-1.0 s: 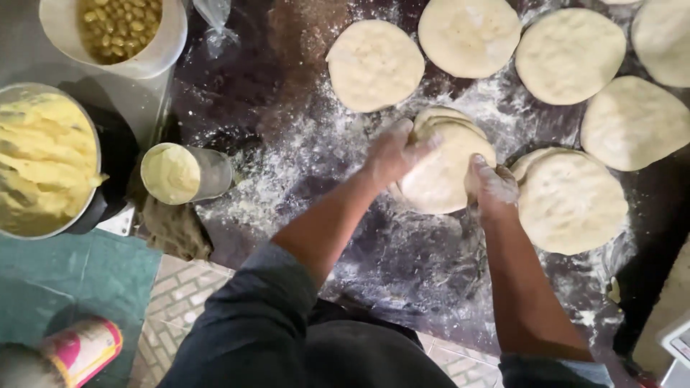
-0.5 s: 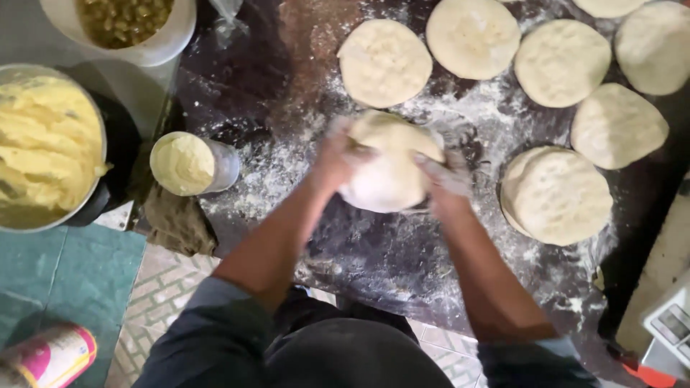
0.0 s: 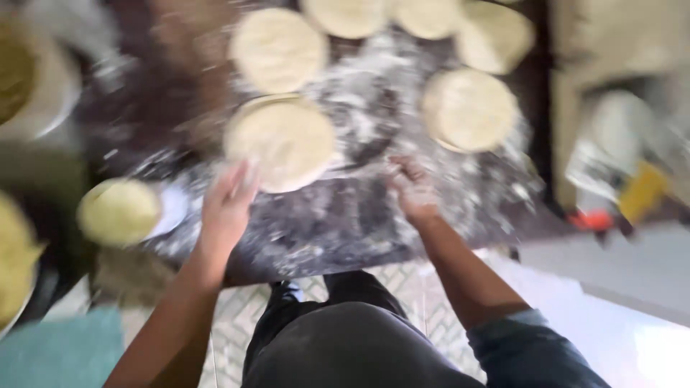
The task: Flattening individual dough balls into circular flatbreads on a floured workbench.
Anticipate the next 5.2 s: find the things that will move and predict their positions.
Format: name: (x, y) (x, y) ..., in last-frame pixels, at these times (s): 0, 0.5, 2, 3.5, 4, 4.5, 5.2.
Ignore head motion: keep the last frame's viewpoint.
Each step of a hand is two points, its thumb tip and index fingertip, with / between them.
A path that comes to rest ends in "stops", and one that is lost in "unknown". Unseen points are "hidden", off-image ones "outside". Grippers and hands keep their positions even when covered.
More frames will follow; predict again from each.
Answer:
stack of flattened dough rounds: (469, 110) (469, 110) (276, 235) (260, 254) stops
left hand: (253, 183)/(251, 170) (373, 165)/(366, 166) (275, 257)/(261, 245) (403, 115)/(390, 94) (404, 117)/(390, 95) (402, 119)/(390, 97) (399, 126)/(384, 106)
right hand: (391, 167)/(394, 158) (507, 166)/(503, 166) (318, 227)/(322, 211) outside unknown

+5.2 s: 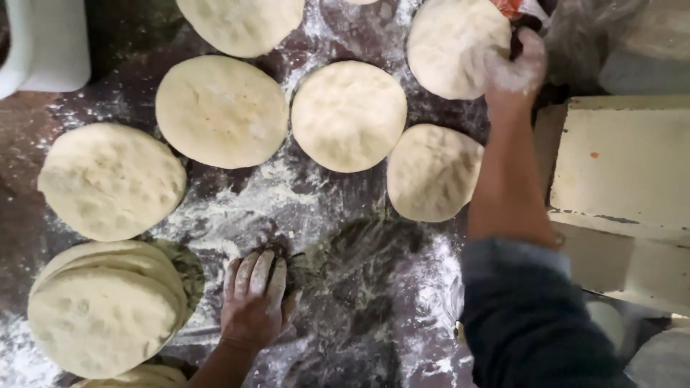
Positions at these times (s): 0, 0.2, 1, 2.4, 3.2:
left hand: (295, 290)/(279, 258) (296, 292)/(280, 259) (303, 294)/(286, 263) (287, 291)/(275, 263) outside
right hand: (492, 50)/(511, 31) (438, 143)/(470, 124) (449, 116)/(449, 102) (298, 347)/(305, 302) (395, 372)/(421, 350)

